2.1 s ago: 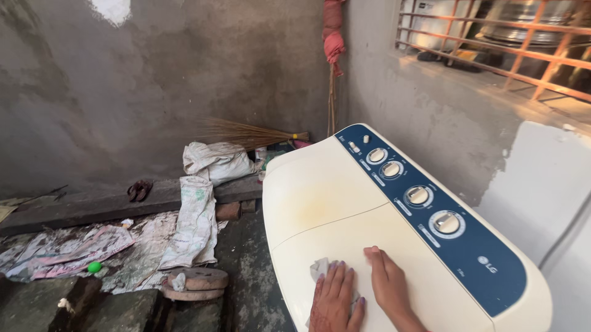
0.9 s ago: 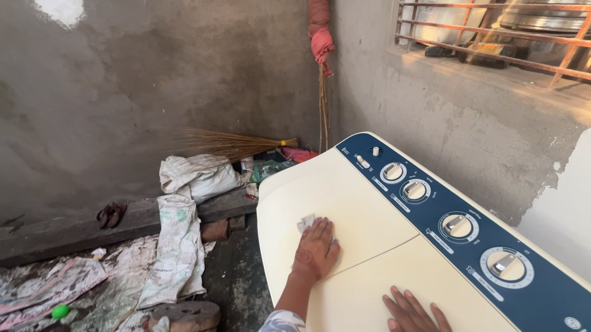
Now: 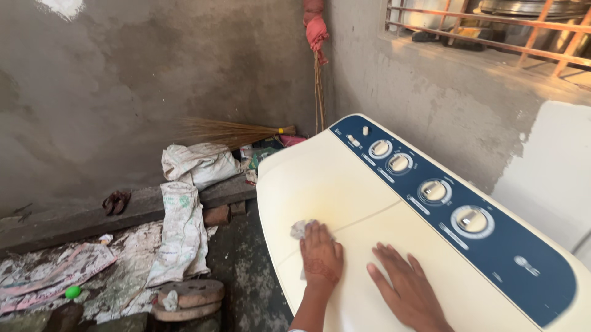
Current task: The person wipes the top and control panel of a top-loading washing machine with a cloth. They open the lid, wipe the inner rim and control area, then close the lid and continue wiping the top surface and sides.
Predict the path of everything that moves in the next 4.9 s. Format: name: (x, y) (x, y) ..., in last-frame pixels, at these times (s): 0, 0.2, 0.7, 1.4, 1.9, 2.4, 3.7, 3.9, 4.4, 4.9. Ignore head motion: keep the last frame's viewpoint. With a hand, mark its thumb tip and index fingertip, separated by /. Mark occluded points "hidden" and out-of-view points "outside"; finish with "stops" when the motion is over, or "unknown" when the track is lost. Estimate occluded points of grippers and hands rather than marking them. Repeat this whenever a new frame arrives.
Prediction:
small grey cleaning cloth: (301, 231) (338, 239) (483, 253) (527, 222) (520, 216) (521, 241) (455, 194) (432, 184) (395, 162) (427, 180)
left hand: (335, 243)/(321, 225) (367, 259)/(363, 242) (454, 237)/(454, 222) (485, 232)/(463, 208) (490, 233)/(473, 213) (492, 221)/(471, 217) (433, 189)/(424, 181) (436, 187)/(427, 179) (431, 191)/(421, 183) (432, 187)/(421, 179)
right hand: (374, 272)/(377, 249) (390, 260)/(390, 249) (476, 258)/(476, 241) (511, 267)/(507, 234) (509, 256)/(502, 228) (512, 252)/(516, 238) (459, 194)/(445, 180) (435, 183)/(426, 170) (397, 161)/(395, 154) (434, 178)/(416, 190)

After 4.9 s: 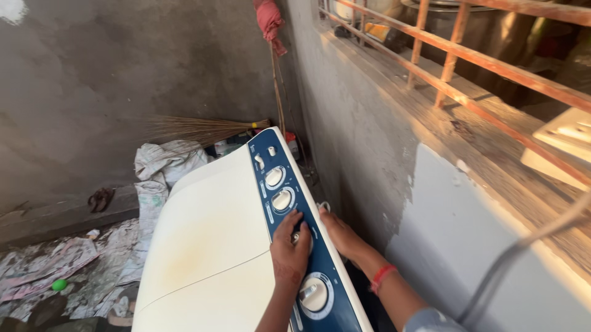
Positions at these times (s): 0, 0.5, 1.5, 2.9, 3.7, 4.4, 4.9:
small grey cleaning cloth: (323, 207) (366, 280) (357, 309) (316, 224) (297, 170) (275, 144) (275, 140)
left hand: (304, 225)/(300, 213) (311, 220)/(309, 211) (327, 242)/(318, 229) (306, 235)/(289, 234) (265, 193)/(256, 185) (260, 190)/(251, 181) (248, 174)/(241, 166)
right hand: (324, 210)/(317, 216) (365, 288)/(364, 301) (358, 312)/(351, 289) (311, 225)/(322, 203) (291, 168)/(300, 156) (272, 140)/(279, 129) (272, 139)/(278, 126)

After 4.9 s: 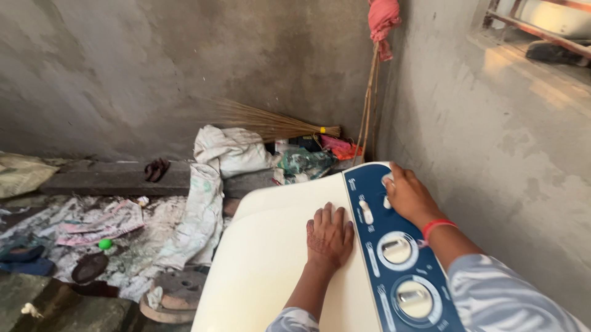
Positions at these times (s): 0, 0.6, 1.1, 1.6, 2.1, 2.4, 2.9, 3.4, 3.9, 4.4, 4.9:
small grey cleaning cloth: (388, 181) (366, 167) (388, 158) (350, 173) (356, 203) (360, 219) (368, 277) (378, 282) (409, 271) (441, 284) (445, 328)
left hand: (351, 223)/(341, 206) (354, 212)/(339, 194) (348, 207)/(324, 189) (323, 202)/(305, 191) (320, 211)/(322, 208) (333, 228)/(340, 218) (345, 293)/(337, 271) (368, 316)/(346, 290) (356, 308)/(347, 294) (358, 322)/(348, 313) outside/(343, 313)
right hand: (386, 179)/(394, 162) (365, 168)/(372, 154) (360, 172)/(362, 155) (326, 197)/(329, 178) (328, 237)/(327, 206) (326, 255)/(332, 222) (352, 312)/(343, 277) (381, 295)/(373, 284) (425, 273)/(412, 268) (443, 312)/(434, 279) outside

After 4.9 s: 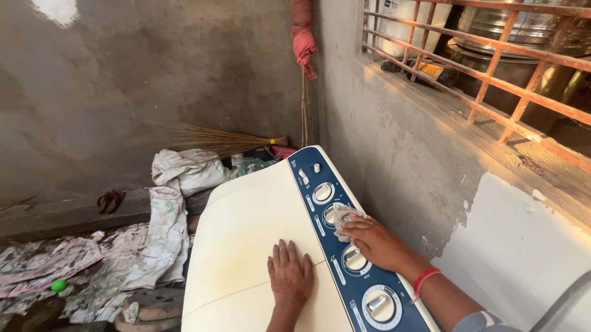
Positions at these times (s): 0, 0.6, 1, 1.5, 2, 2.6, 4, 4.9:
small grey cleaning cloth: (344, 220) (372, 247) (375, 252) (384, 263) (398, 276) (399, 293) (383, 329) outside
left hand: (306, 258)/(289, 242) (303, 277)/(285, 259) (303, 278)/(287, 261) (301, 279)/(284, 264) (290, 326)/(277, 298) (288, 330)/(273, 304) outside outside
right hand: (355, 241)/(341, 232) (377, 274)/(368, 261) (374, 275)/(374, 268) (384, 276)/(385, 269) (397, 294)/(400, 279) (388, 318)/(400, 291) outside/(358, 324) outside

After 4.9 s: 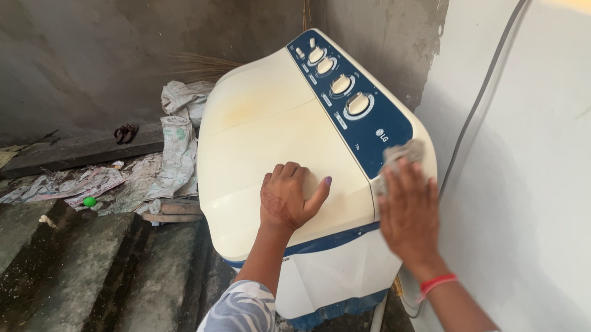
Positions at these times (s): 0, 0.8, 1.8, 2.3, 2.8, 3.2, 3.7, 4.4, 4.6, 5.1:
small grey cleaning cloth: (401, 160) (365, 218) (367, 234) (418, 198) (413, 165) (430, 180) (427, 127) (428, 177) (427, 150) (428, 178)
left hand: (326, 181)/(306, 179) (323, 176)/(308, 184) (321, 173)/(308, 177) (313, 173)/(304, 183) (359, 163)/(344, 147) (416, 153)/(408, 126) (415, 158)/(410, 131) (410, 168)/(406, 129) (411, 167)/(406, 129) (418, 158)/(402, 128)
right hand: (382, 198)/(389, 168) (330, 230)/(368, 214) (360, 245)/(370, 225) (418, 205)/(428, 187) (420, 195)/(415, 172) (426, 203)/(430, 183) (432, 143)/(429, 126) (425, 198)/(427, 179) (429, 167)/(430, 149) (426, 200)/(434, 182)

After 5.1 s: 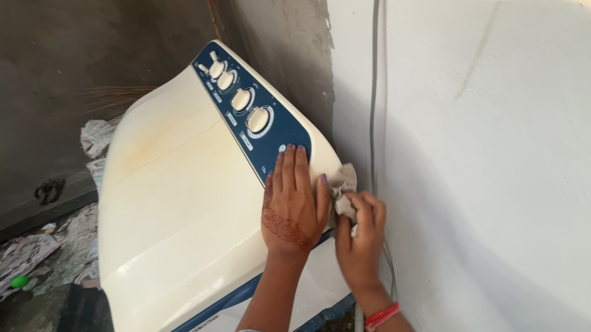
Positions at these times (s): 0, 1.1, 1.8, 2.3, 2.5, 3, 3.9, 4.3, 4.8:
small grey cleaning cloth: (344, 192) (354, 232) (349, 240) (351, 241) (351, 241) (354, 245) (330, 260) (312, 260) (218, 326)
left hand: (321, 177)/(298, 148) (323, 176)/(297, 148) (324, 176)/(298, 148) (323, 177)/(297, 149) (322, 178)/(296, 149) (322, 179)/(296, 149) (295, 227)/(269, 182) (218, 305)/(177, 235) (210, 312)/(168, 249)
right hand: (347, 216)/(349, 195) (355, 225)/(357, 219) (356, 232)/(353, 232) (355, 228)/(356, 227) (355, 229)/(355, 227) (358, 236)/(356, 234) (330, 269)/(334, 245) (306, 263)/(317, 253) outside/(222, 318)

